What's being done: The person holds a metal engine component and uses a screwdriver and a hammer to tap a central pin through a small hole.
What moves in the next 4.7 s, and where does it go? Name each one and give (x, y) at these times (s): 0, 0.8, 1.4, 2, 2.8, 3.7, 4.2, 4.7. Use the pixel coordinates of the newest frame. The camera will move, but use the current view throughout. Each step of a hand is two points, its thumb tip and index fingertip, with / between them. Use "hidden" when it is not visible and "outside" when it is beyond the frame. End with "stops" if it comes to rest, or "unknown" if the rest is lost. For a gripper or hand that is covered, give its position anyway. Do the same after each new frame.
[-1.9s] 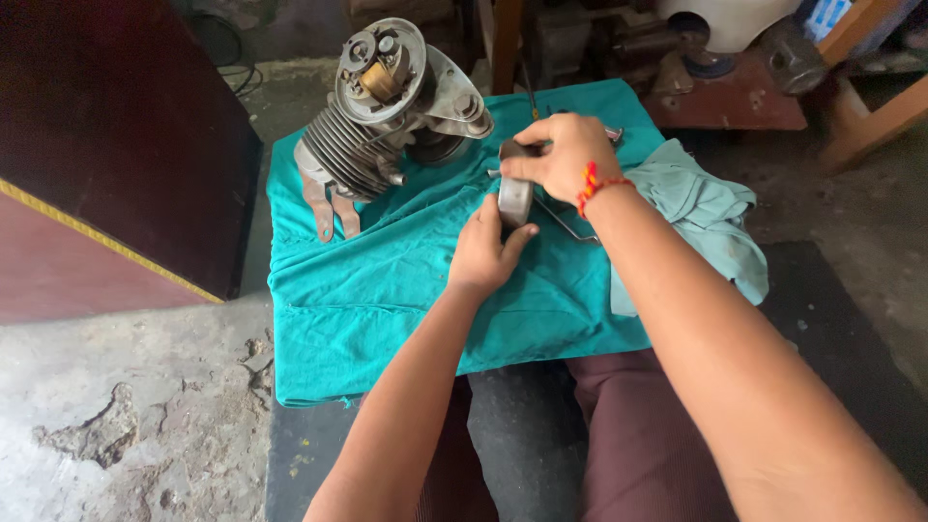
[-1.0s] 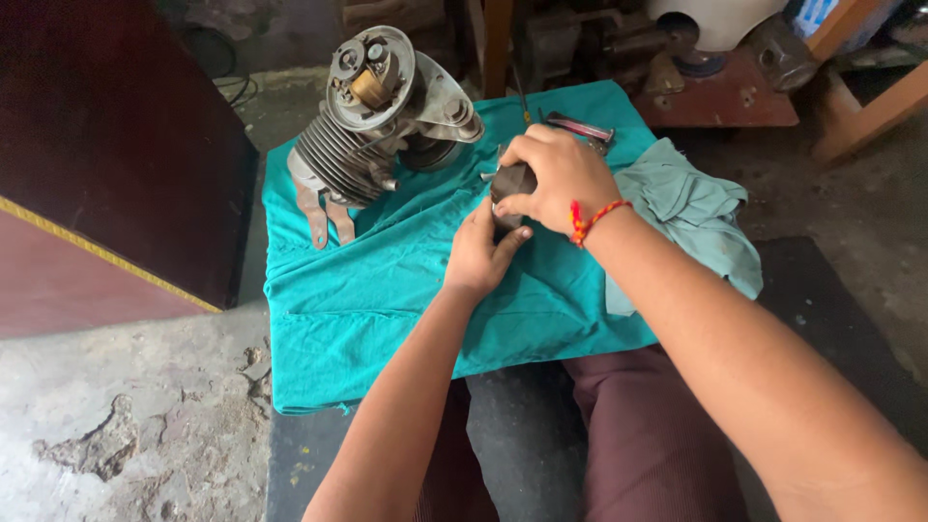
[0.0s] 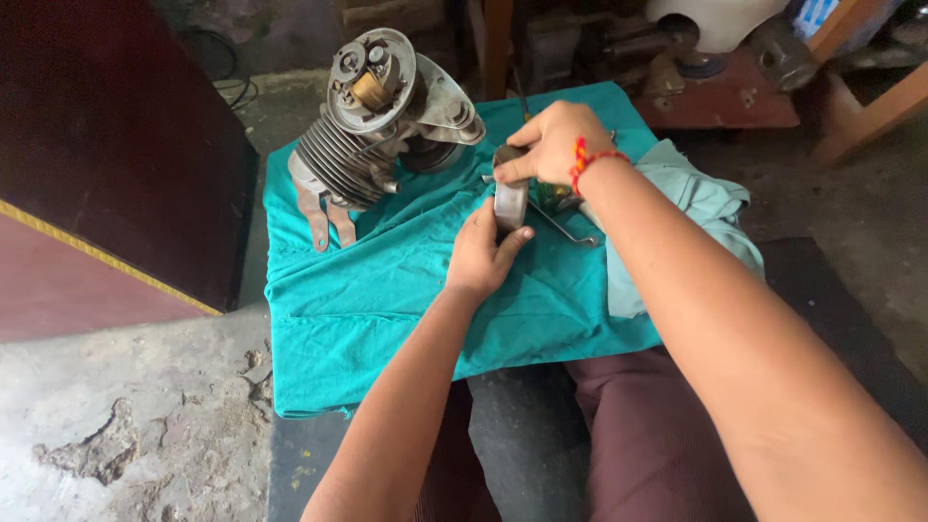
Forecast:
round silver metal drum: (509, 197) (508, 199) (505, 196) (508, 197) (515, 189) (465, 193) (499, 212) (506, 222)
folded brown sandpaper piece: (509, 157) (511, 165) (505, 162) (513, 164) (546, 210) (561, 196) (525, 201) (529, 215)
left hand: (532, 232)/(506, 217) (530, 231)/(504, 214) (531, 228)/(503, 215) (532, 233)/(505, 217) (539, 234)/(512, 217) (415, 193)/(443, 181) (490, 191)/(468, 176) (515, 275)/(465, 195)
right hand: (499, 179)/(510, 146) (498, 192)/(510, 150) (490, 189)/(510, 153) (496, 186)/(517, 164) (543, 222)/(537, 193) (572, 197)/(575, 188) (534, 219)/(527, 210) (527, 233)/(534, 222)

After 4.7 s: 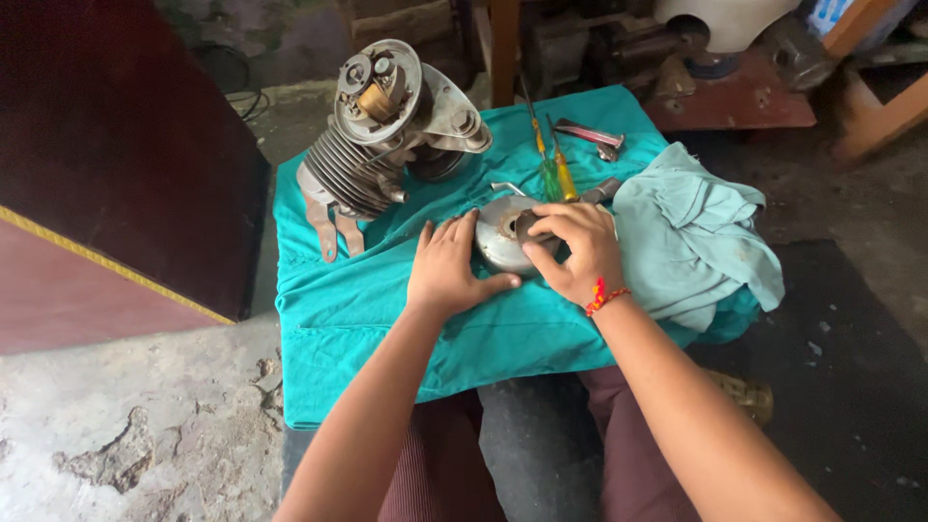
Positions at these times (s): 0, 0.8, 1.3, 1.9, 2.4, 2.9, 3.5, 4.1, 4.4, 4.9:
folded brown sandpaper piece: (532, 228) (533, 217) (547, 218) (517, 228) (515, 226) hidden hidden (492, 267) (499, 261) (510, 251)
left hand: (520, 288)/(468, 208) (518, 290)/(468, 210) (519, 291)/(467, 211) (511, 281)/(471, 208) (502, 279)/(470, 210) (499, 266)/(473, 211) (496, 261)/(472, 207) (484, 256)/(483, 195) (502, 278)/(491, 205) (519, 277)/(497, 208)
right hand: (531, 246)/(538, 235) (524, 221)/(524, 209) (525, 218)/(536, 214) (503, 277)/(525, 220) (494, 280)/(519, 218) (473, 280)/(505, 212) (451, 254)/(494, 199) (481, 303)/(491, 252) (500, 270)/(485, 243) (530, 247)/(521, 212)

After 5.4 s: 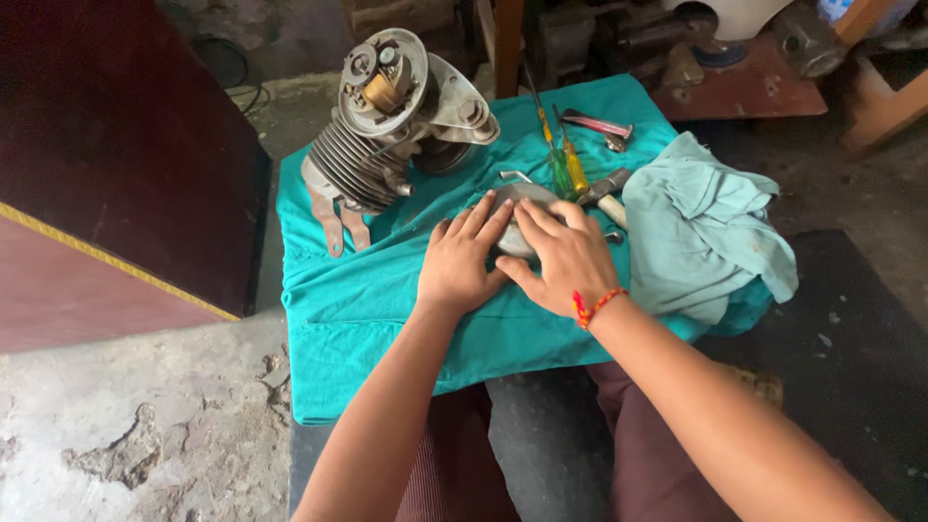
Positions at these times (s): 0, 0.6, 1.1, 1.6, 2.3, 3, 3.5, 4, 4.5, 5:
folded brown sandpaper piece: (539, 220) hidden hidden (586, 214) (595, 213) (583, 225) (536, 226) (524, 234) (521, 226) (519, 234)
left hand: (510, 265)/(508, 198) (518, 265)/(508, 201) (518, 268)/(517, 207) (529, 276)/(525, 212) (512, 184)/(522, 200) (513, 231)/(505, 209) (514, 230)/(491, 188) (516, 224)/(502, 198) (507, 233)/(493, 192) (508, 229)/(489, 195)
right hand: (505, 265)/(521, 209) (488, 221)/(533, 170) (490, 219)/(533, 170) (576, 220)/(579, 194) (589, 214)/(593, 189) (572, 225)/(573, 210) (552, 241)/(535, 228) (538, 254)/(514, 235) (544, 247)/(519, 234) (548, 278)/(526, 239)

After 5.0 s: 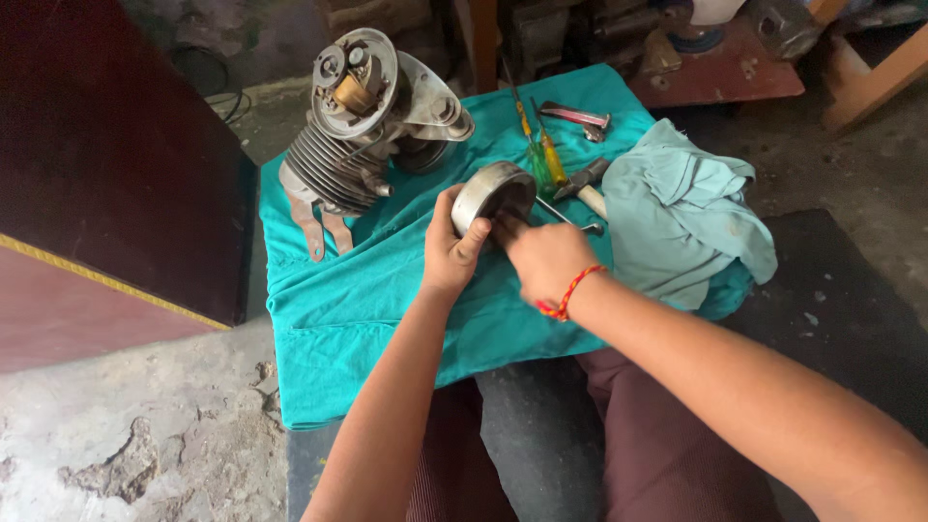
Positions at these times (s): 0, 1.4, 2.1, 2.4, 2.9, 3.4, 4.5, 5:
folded brown sandpaper piece: (503, 228) (526, 229) (503, 211) (525, 208) (492, 234) (516, 209) (490, 256) (517, 253)
left hand: (489, 222)/(471, 190) (460, 202)/(457, 192) (467, 205)/(462, 182) (469, 202)/(464, 182) (465, 206)/(460, 182) (474, 208)/(466, 181) (490, 220)/(478, 191) (499, 218)/(475, 180)
right hand: (534, 270)/(511, 232) (520, 237)/(504, 211) (507, 213)/(494, 188) (521, 221)/(512, 196) (509, 258)/(479, 240) (512, 221)/(502, 201) (481, 262)/(479, 258) (514, 265)/(503, 245)

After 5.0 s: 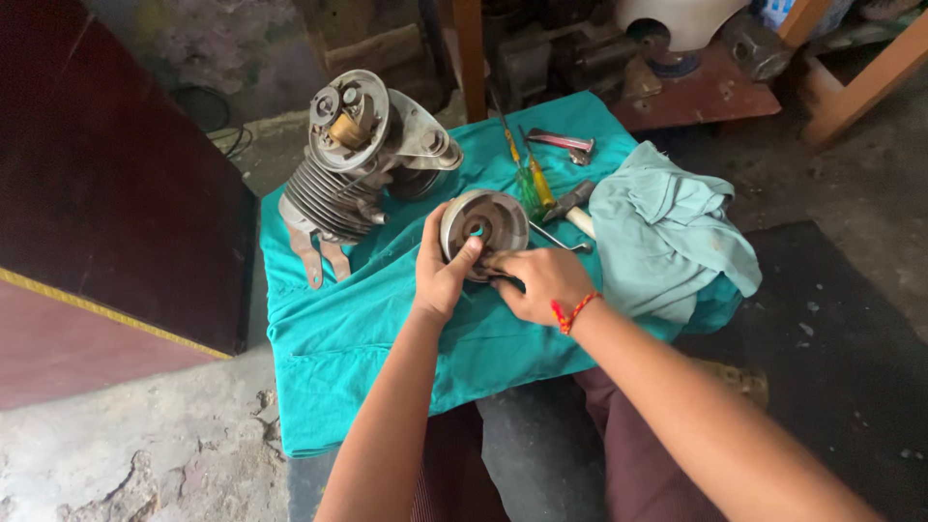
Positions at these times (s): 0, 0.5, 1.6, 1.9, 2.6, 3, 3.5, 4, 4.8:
round silver metal drum: (484, 233) (491, 235) (506, 222) (499, 217) (512, 219) stops
folded brown sandpaper piece: (496, 271) (506, 251) (508, 252) (508, 244) (518, 262) (511, 238) (491, 248) (504, 237) (506, 250)
left hand: (478, 240)/(455, 204) (484, 260)/(466, 205) (484, 263)/(475, 211) (473, 243)/(452, 220) (504, 250)/(477, 200) (491, 246)/(463, 207) (474, 238)/(466, 205) (484, 240)/(470, 208) (489, 246)/(471, 209)
right hand: (493, 283)/(482, 264) (519, 263)/(500, 243) (521, 272)/(493, 242) (517, 261)/(504, 240) (520, 269)/(501, 249) (511, 281)/(529, 260) (483, 265)/(471, 249) (497, 245)/(491, 243) (496, 256)/(480, 239)

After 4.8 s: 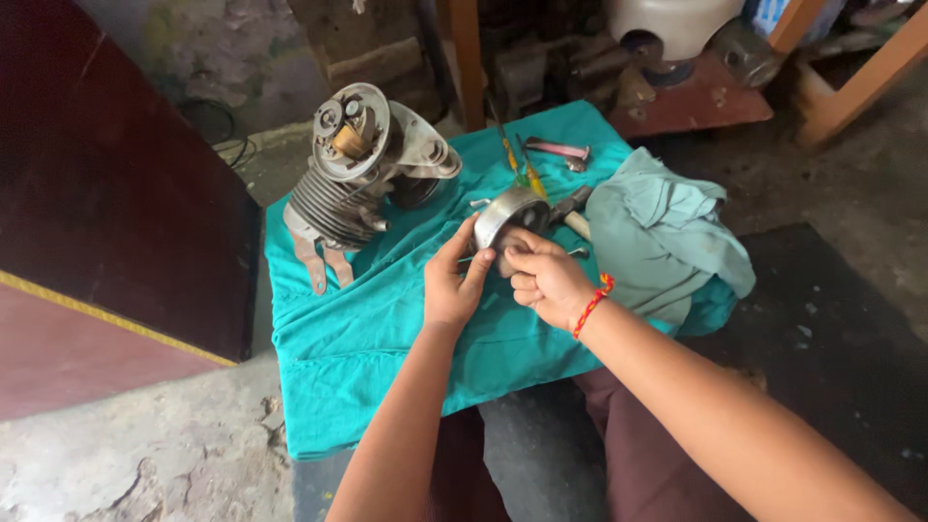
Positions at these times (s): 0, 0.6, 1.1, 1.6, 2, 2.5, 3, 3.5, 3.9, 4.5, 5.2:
folded brown sandpaper piece: (509, 255) (512, 249) (511, 247) (515, 248) (529, 231) (521, 235) (508, 246) (527, 241) (530, 234) (514, 243) (497, 254)
left hand: (492, 251)/(474, 216) (495, 255)/(475, 218) (496, 253)/(479, 213) (494, 255)/(481, 218) (486, 252)/(470, 216) (488, 251)/(472, 218) (496, 253)/(479, 225) (508, 269)/(485, 237) (499, 259)/(478, 224) (505, 270)/(481, 222) (479, 253)/(463, 221)
right hand: (499, 261)/(483, 245) (506, 262)/(494, 260) (509, 257)/(495, 247) (517, 257)/(506, 242) (543, 259)/(519, 247) (548, 254)/(521, 239) (532, 264)/(508, 249) (535, 250)/(531, 240) (545, 256)/(530, 237) (506, 257)/(501, 262) (494, 265)/(479, 253)

